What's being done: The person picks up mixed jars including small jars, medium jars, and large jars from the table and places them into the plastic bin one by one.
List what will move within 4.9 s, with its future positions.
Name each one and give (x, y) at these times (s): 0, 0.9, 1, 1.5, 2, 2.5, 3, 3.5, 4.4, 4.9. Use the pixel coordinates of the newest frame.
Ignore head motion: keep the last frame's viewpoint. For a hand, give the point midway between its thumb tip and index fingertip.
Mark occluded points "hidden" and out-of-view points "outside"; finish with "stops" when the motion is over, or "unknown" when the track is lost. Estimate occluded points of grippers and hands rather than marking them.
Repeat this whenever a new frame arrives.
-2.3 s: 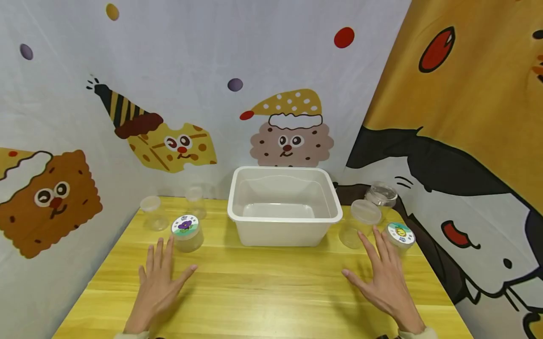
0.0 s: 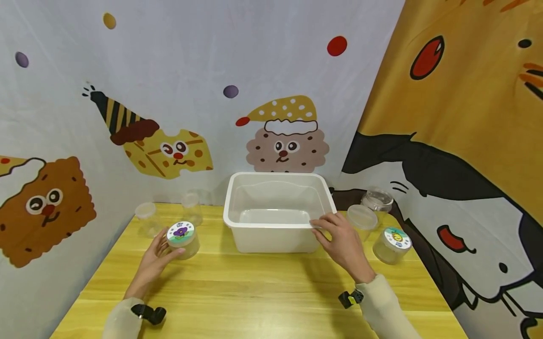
clear jar with purple grape label lid: (182, 239) (184, 240) (184, 240) (188, 233) (189, 225) (192, 214) (196, 204) (206, 193) (233, 184) (242, 186)
left hand: (173, 239) (178, 236) (178, 235) (183, 229) (183, 220) (187, 211) (191, 200) (202, 189) (231, 184) (243, 186)

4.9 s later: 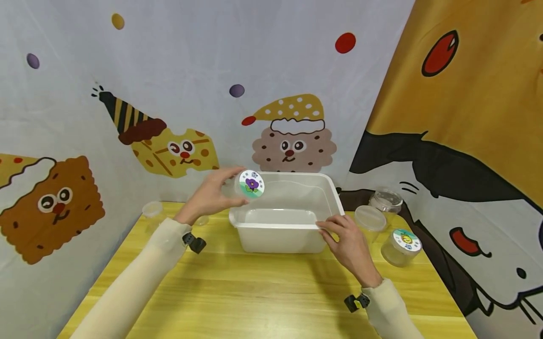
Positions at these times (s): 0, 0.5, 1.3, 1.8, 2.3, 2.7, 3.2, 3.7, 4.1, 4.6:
clear jar with purple grape label lid: (248, 186) (259, 196) (261, 212) stops
left hand: (248, 186) (254, 185) (243, 177) (228, 174) (211, 175) (201, 177) (180, 180) (161, 187) (153, 192) (147, 202)

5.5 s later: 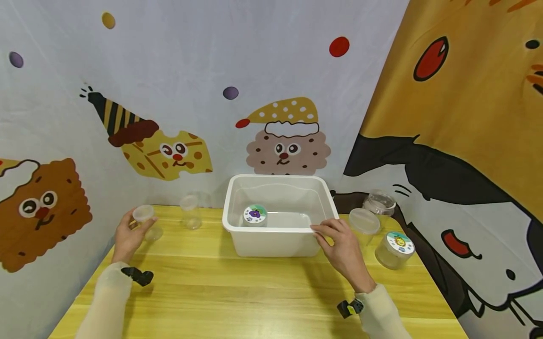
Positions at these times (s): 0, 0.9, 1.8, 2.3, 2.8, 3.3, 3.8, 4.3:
small clear plastic jar: (147, 221) (149, 219) (153, 207) (157, 202) (165, 197) (171, 194) (177, 192) (183, 188)
left hand: (144, 213) (145, 211) (152, 199) (158, 192) (166, 187) (173, 185) (180, 185) (188, 182)

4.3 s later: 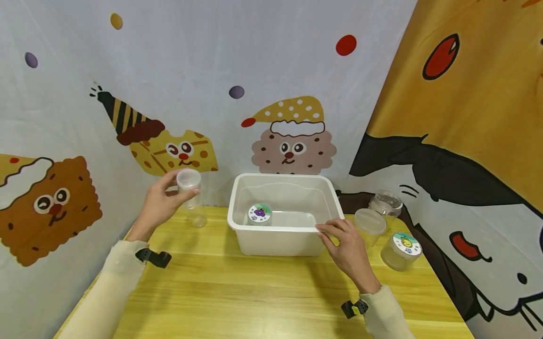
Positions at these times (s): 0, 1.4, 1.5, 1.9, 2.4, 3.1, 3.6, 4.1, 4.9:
small clear plastic jar: (189, 187) (222, 179) (224, 179) (237, 180) (248, 184) (269, 203) (285, 217) stops
left hand: (193, 181) (229, 178) (232, 179) (245, 182) (257, 186) (254, 181) (244, 176) (229, 173) (205, 176)

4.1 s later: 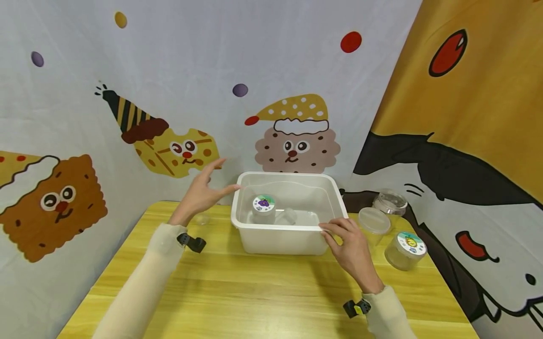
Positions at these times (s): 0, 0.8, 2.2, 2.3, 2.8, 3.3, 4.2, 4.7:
small clear plastic jar: (202, 218) (202, 218) (202, 218) (202, 218) (198, 207) stops
left hand: (232, 172) (209, 175) (197, 197) (197, 198) (198, 202) (198, 202) (198, 200) (199, 196)

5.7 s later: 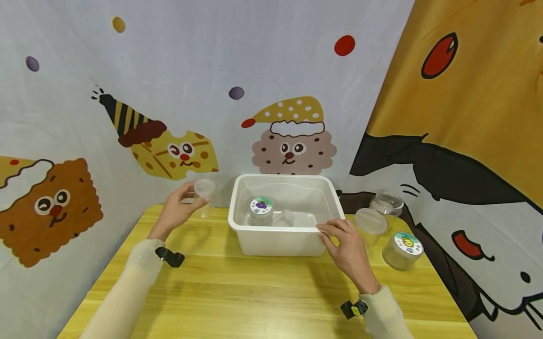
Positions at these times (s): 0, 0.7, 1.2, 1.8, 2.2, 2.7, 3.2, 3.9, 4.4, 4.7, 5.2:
small clear plastic jar: (205, 196) (217, 187) (230, 184) (246, 184) (261, 194) hidden hidden hidden hidden hidden hidden
left hand: (206, 191) (219, 183) (235, 180) (250, 182) (254, 181) (249, 178) (245, 187) (252, 212) (260, 228) (257, 230) (257, 232)

